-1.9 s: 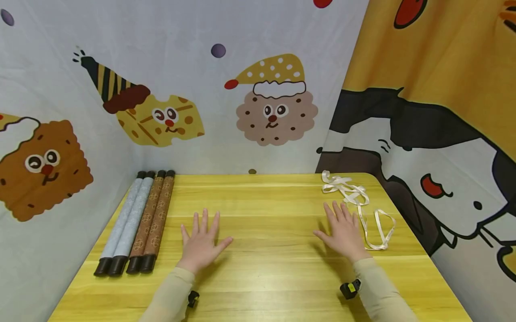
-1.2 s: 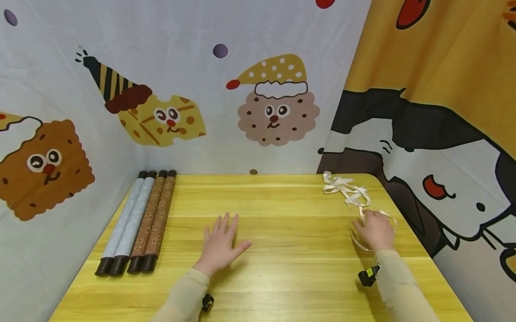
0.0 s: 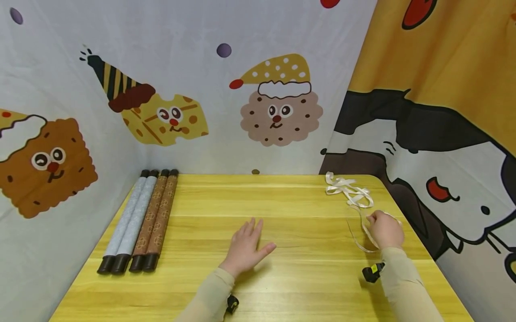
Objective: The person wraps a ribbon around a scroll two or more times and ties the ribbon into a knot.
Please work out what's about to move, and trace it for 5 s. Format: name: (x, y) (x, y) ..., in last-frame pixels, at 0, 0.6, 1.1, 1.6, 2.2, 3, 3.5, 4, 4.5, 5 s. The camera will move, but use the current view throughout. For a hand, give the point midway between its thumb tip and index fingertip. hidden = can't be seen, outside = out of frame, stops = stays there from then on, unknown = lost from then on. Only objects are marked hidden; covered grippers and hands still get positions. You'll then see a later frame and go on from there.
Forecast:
cream satin ribbon: (371, 241) (361, 237) (362, 230) (349, 235) (344, 236) (296, 227) (307, 223) (312, 218) (310, 223) (309, 223)
left hand: (269, 233) (272, 226) (267, 220) (267, 221) (264, 232) (234, 226) (216, 219) (204, 213) (204, 215) (192, 205)
right hand: (373, 220) (340, 206) (306, 215) (284, 226) (280, 229) (302, 227) (322, 223) (337, 218) (332, 224) (330, 225)

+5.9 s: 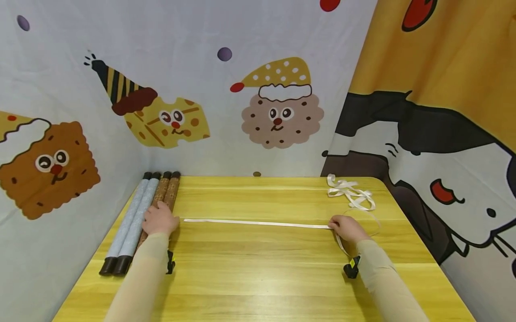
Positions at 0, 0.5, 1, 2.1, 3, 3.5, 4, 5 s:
brown patterned scroll: (158, 219) (157, 220) (157, 219) (185, 210) (230, 216) (239, 221) (242, 222) (248, 222)
left hand: (168, 211) (160, 217) (165, 225) (188, 216) (232, 220) (242, 223) (247, 223) (252, 219)

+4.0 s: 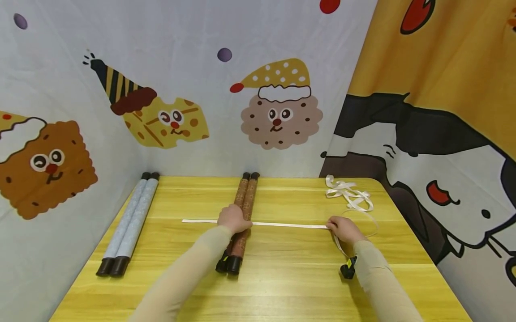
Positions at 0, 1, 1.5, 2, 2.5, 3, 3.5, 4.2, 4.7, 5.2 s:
cream satin ribbon: (306, 226) (306, 225) (307, 226) (307, 226) (305, 226) (302, 226) (290, 224) (270, 225) stops
left hand: (246, 223) (251, 219) (220, 211) (208, 222) (208, 223) (205, 220) (183, 214) (151, 209) (162, 212) (203, 220)

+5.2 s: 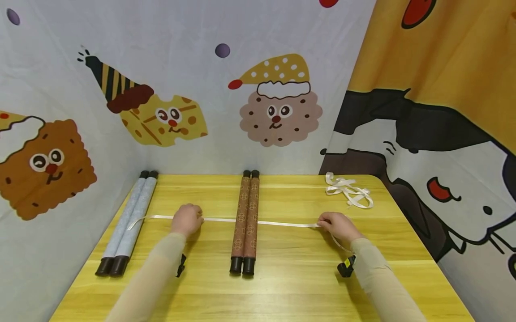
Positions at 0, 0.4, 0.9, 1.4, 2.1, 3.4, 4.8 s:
cream satin ribbon: (268, 224) (269, 223) (265, 223) (259, 222) (250, 221) stops
left hand: (202, 218) (203, 224) (189, 215) (167, 212) (154, 212) (174, 218) (196, 221)

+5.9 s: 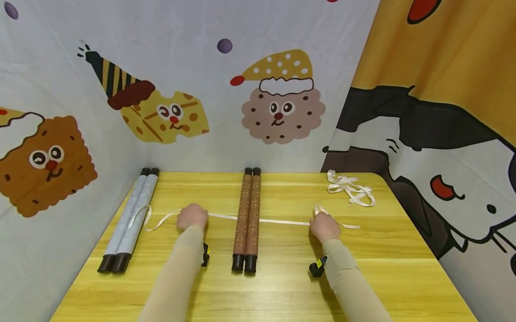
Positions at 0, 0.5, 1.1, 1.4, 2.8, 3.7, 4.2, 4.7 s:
cream satin ribbon: (250, 220) (250, 220) (250, 220) (250, 219) (251, 200) (255, 194) (254, 199) (252, 199)
left hand: (201, 214) (204, 215) (210, 198) (207, 187) (264, 188) (260, 202) (256, 199) (252, 195)
right hand: (316, 224) (316, 224) (317, 212) (317, 200) (272, 161) (255, 160) (253, 177) (255, 187)

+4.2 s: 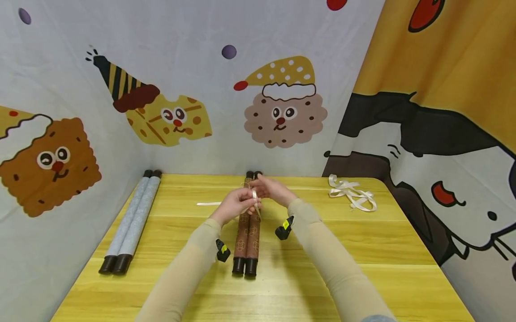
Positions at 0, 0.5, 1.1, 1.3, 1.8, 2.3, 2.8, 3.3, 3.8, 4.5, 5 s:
left hand: (258, 202) (254, 198) (253, 195) (253, 195) (244, 191) (253, 205) (250, 198) (254, 193) (249, 200) (234, 197) (220, 203)
right hand: (254, 180) (257, 190) (255, 197) (254, 196) (256, 192) (256, 191) (255, 195) (254, 198) (258, 196) (278, 189) (295, 203)

